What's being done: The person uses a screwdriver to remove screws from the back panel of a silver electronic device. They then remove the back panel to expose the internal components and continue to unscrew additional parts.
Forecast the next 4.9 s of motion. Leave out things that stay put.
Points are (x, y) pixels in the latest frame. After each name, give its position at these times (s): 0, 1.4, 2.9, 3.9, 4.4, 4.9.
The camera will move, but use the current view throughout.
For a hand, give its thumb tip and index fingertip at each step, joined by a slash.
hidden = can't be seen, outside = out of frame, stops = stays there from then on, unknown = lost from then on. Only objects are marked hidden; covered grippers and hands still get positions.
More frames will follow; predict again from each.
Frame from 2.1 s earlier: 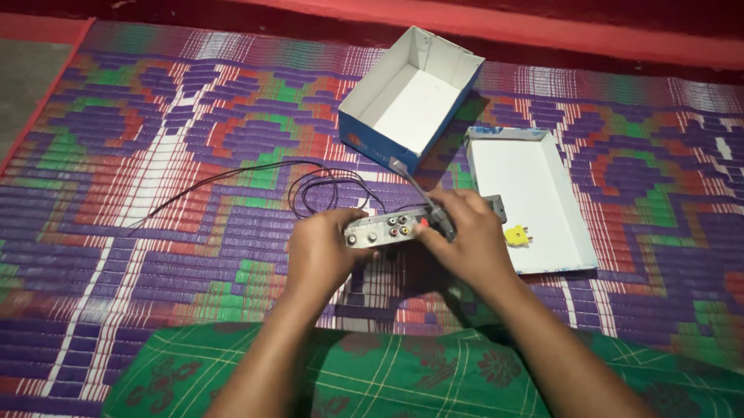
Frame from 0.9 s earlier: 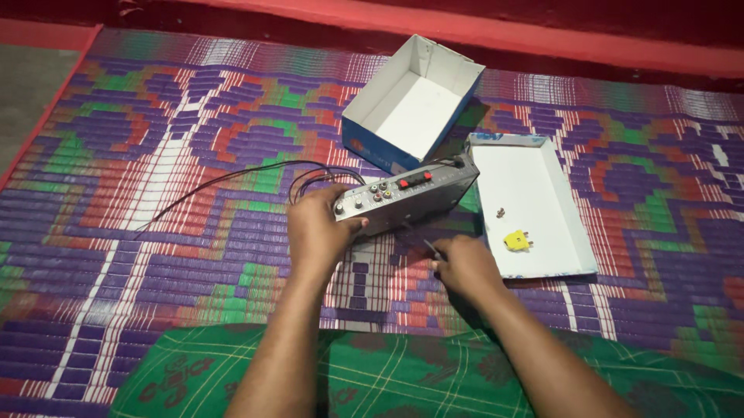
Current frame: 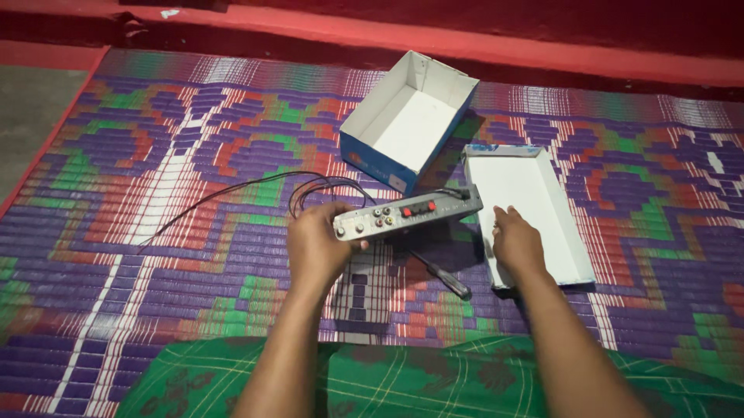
silver electronic device with cord: (408, 215) (407, 222) (363, 252) (357, 234) stops
left hand: (365, 245)/(350, 211) (357, 252)/(349, 221) (404, 262)/(412, 223) (404, 253)/(397, 207) (408, 263)/(404, 222) (423, 255)/(406, 215)
right hand: (496, 229)/(494, 207) (500, 229)/(497, 229) (447, 217)/(446, 220) (442, 228)/(433, 211) (450, 236)/(446, 227) (454, 236)/(445, 222)

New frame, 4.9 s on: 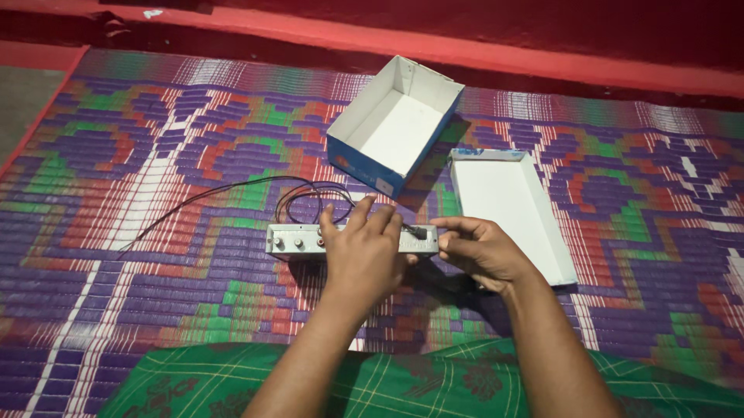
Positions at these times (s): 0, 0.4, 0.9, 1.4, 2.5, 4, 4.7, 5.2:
left hand: (412, 259)/(396, 219) (426, 263)/(397, 226) (425, 262)/(396, 229) (424, 257)/(409, 216) stops
right hand: (443, 240)/(434, 226) (437, 244)/(428, 229) (436, 244)/(428, 230) (433, 243)/(424, 228) (430, 238)/(422, 226) (442, 233)/(437, 229) (426, 242)/(424, 237) (424, 243)/(424, 238)

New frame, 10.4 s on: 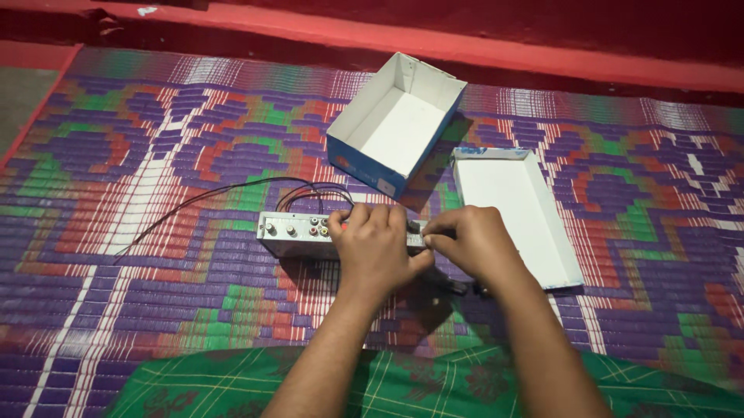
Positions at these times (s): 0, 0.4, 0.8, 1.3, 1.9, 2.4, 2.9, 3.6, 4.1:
right hand: (428, 240)/(427, 231) (431, 235)/(430, 230) (432, 234)/(432, 234) (437, 230)/(435, 230) (440, 273)/(441, 264) (439, 254)/(434, 242) (403, 224)/(402, 210) (455, 252)/(456, 245) (438, 232)/(439, 223)

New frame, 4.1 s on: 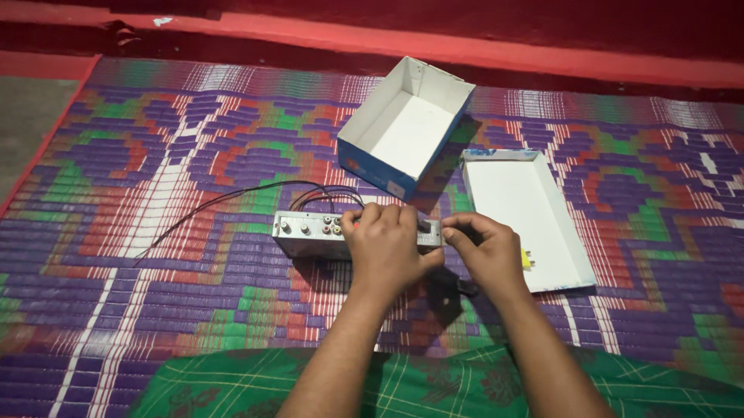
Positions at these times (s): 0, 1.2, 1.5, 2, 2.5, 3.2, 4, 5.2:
right hand: (447, 233)/(447, 224) (444, 238)/(443, 228) (438, 237)/(437, 223) (449, 234)/(445, 231) (444, 237)/(442, 235) (444, 234)/(446, 236) (442, 236)/(443, 235) (454, 281)/(451, 264)

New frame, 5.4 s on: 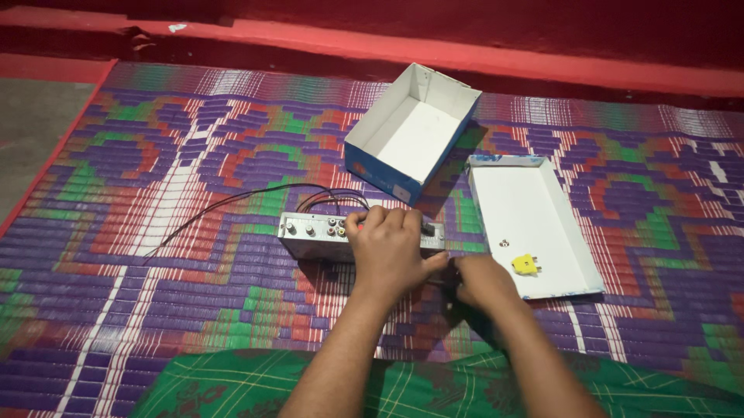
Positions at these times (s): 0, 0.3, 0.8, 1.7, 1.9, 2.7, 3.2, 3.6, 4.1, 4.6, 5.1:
dark-handled screwdriver: (449, 280) (478, 264) (537, 195) (502, 203) (499, 204) (495, 205) (487, 206) (484, 210) (482, 207) (488, 206) (489, 210)
right hand: (464, 288)/(459, 274) (477, 265)/(477, 246) (563, 189)/(576, 164) (517, 191)/(536, 165) (513, 192)/(531, 165) (508, 191)/(526, 165) (509, 189)/(507, 162) (518, 201)/(496, 183) (494, 196)/(493, 172) (495, 197)/(507, 164) (498, 198)/(508, 172)

